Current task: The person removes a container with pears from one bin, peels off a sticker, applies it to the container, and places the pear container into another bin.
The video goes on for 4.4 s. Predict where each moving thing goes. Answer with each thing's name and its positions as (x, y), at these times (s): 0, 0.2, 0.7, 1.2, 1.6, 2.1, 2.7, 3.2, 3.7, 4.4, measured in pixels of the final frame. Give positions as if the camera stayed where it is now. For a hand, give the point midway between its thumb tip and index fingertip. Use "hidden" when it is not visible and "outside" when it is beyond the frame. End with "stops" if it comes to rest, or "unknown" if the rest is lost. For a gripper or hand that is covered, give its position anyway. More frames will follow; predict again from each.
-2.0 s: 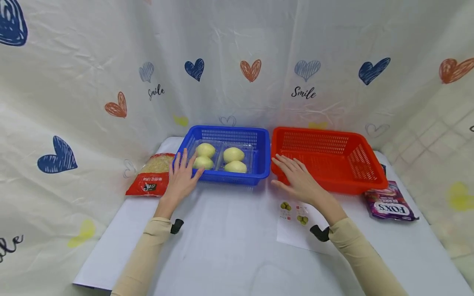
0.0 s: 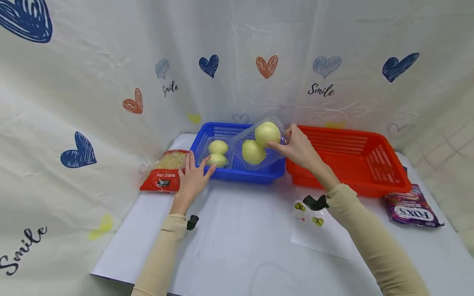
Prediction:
clear plastic container of pears: (259, 143) (272, 152) (262, 200) (254, 216) (258, 216) (260, 211) (261, 210) (259, 211) stops
pear label sticker: (299, 210) (299, 210) (299, 210) (299, 210) (299, 210) (298, 205) (302, 210) (280, 203) (259, 208) (259, 208)
right hand: (283, 144) (297, 159) (288, 201) (286, 212) (304, 208) (304, 213) (309, 215) (289, 206) (265, 206) (262, 206)

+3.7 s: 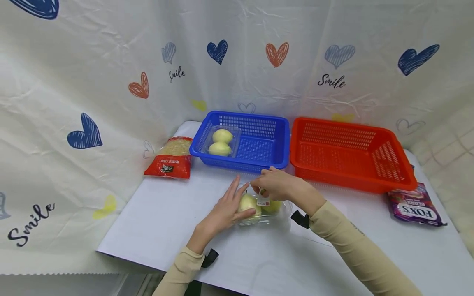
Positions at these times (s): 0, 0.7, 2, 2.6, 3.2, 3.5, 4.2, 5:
clear plastic container of pears: (261, 205) (260, 204) (260, 202) (263, 208) (328, 146) (349, 150) (348, 158) (352, 160)
pear label sticker: (262, 199) (262, 199) (262, 199) (265, 207) (329, 146) (348, 146) (349, 156) (354, 157)
left hand: (259, 197) (258, 197) (254, 187) (245, 170) (244, 171) (244, 171) (230, 148) (220, 148)
right hand: (268, 197) (266, 197) (270, 193) (271, 193) (356, 145) (376, 152) (380, 156) (244, 142)

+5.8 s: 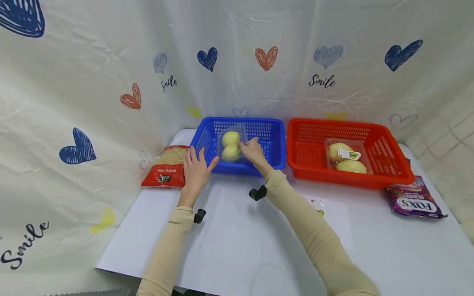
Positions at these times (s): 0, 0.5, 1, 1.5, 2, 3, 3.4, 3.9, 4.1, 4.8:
clear plastic container of pears: (232, 145) (256, 140) (260, 220) (266, 223) (266, 222) (270, 221) (270, 221) (269, 221) (268, 221) (265, 221)
pear label sticker: (318, 207) (318, 207) (318, 207) (318, 207) (318, 207) (318, 213) (325, 211) (300, 216) (276, 218) (263, 214)
left hand: (215, 153) (215, 152) (217, 152) (216, 153) (222, 160) (266, 219) stops
right hand: (253, 139) (283, 134) (275, 195) (280, 202) (318, 203) (324, 209) (331, 206) (306, 208) (285, 207) (270, 205)

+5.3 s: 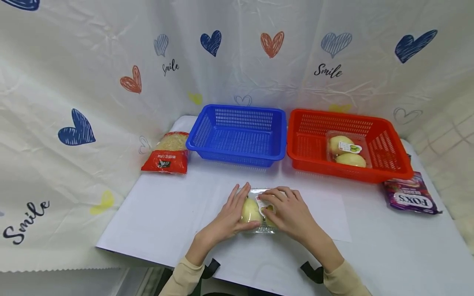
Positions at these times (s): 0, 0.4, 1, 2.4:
clear plastic container of pears: (261, 210) (262, 212) (271, 213) (318, 141)
pear label sticker: (263, 207) (264, 206) (269, 208) (321, 139)
left hand: (261, 206) (261, 206) (264, 202) (245, 164)
right hand: (267, 205) (269, 195) (266, 193) (339, 140)

